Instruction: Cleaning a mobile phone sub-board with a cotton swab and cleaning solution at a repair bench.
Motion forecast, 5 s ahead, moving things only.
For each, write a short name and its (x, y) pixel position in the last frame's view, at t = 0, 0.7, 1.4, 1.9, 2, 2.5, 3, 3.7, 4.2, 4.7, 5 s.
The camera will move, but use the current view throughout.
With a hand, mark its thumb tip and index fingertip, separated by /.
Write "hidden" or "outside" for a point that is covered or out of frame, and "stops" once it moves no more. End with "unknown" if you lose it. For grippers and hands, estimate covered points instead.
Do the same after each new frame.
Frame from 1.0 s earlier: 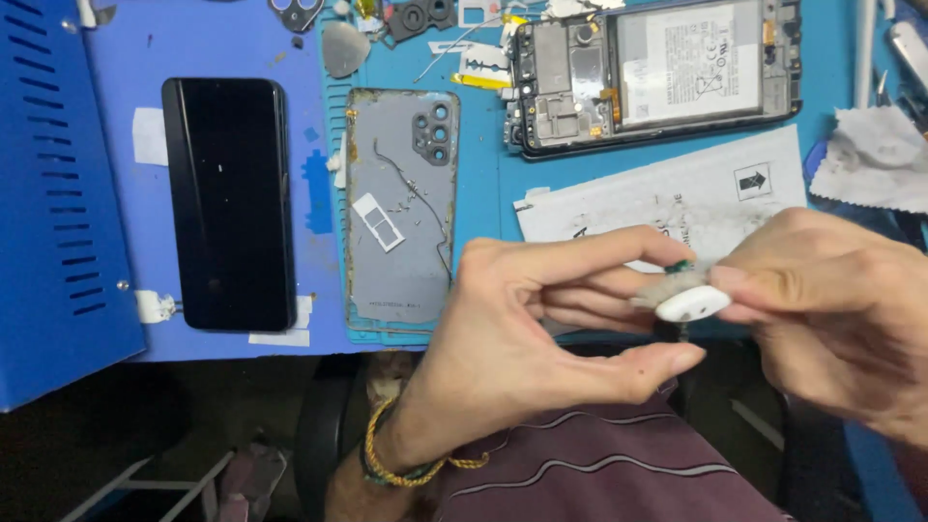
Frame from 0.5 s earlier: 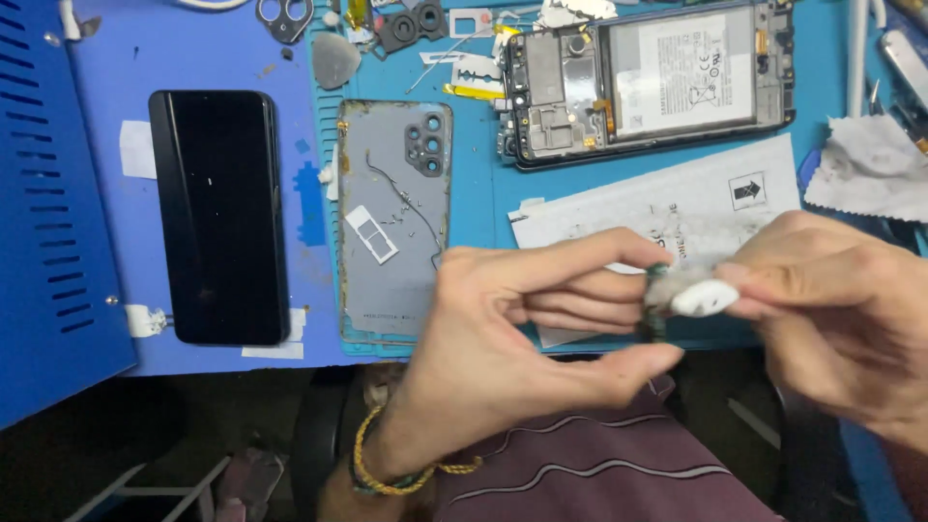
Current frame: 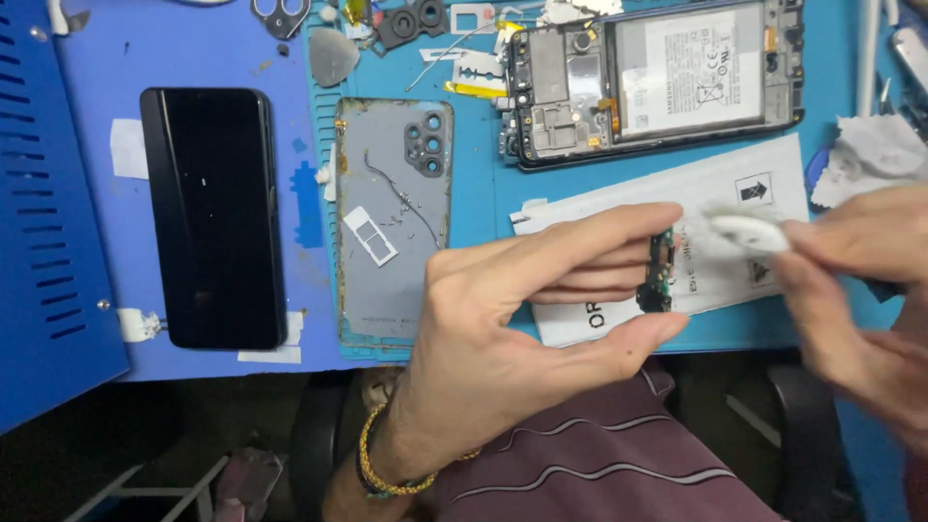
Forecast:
small green phone sub-board: (660, 271) (734, 187) (757, 154) (728, 193) (714, 188) (715, 198) (716, 189) (718, 192) stops
white cleaning brush: (751, 233) (729, 237) (706, 241) stops
left hand: (682, 327)/(662, 214) (722, 191)/(686, 47) (691, 136)/(706, 102) (714, 153)/(755, 120) (682, 174)/(758, 94) (672, 161)/(765, 68) (645, 199)/(729, 69) (635, 186)/(726, 71) (634, 200)/(726, 65) (633, 189)/(730, 63) (644, 196)/(734, 67)
right hand: (788, 266)/(799, 227) (784, 173)/(795, 176) (796, 166)/(821, 186) (730, 224)/(748, 217) (713, 212)/(754, 198) (702, 250)/(746, 170) (697, 250)/(756, 134) (711, 249)/(751, 147) (708, 248)/(761, 138) (704, 248)/(762, 139) (712, 249)/(771, 139)

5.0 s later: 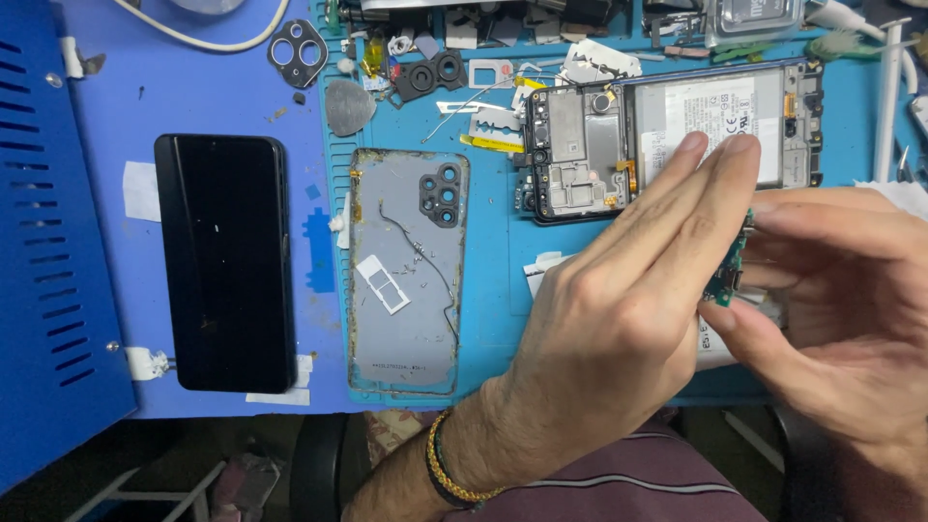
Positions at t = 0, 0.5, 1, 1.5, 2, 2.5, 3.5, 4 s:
small green phone sub-board: (731, 261) (732, 257) (725, 258) (731, 253) (740, 296) (719, 319) (753, 373) (914, 145)
left hand: (650, 265)/(744, 157) (643, 257)/(751, 150) (654, 245)/(743, 151) (690, 266)/(738, 211) (737, 324)/(736, 231) (711, 347)/(702, 285) (723, 393)/(734, 371) (746, 387)/(750, 328)
right hand: (717, 311)/(778, 210) (709, 305)/(780, 211) (715, 284)/(771, 208) (743, 270)/(814, 221) (757, 299)/(795, 260) (740, 315)/(762, 270) (791, 377)/(832, 300) (919, 142)/outside

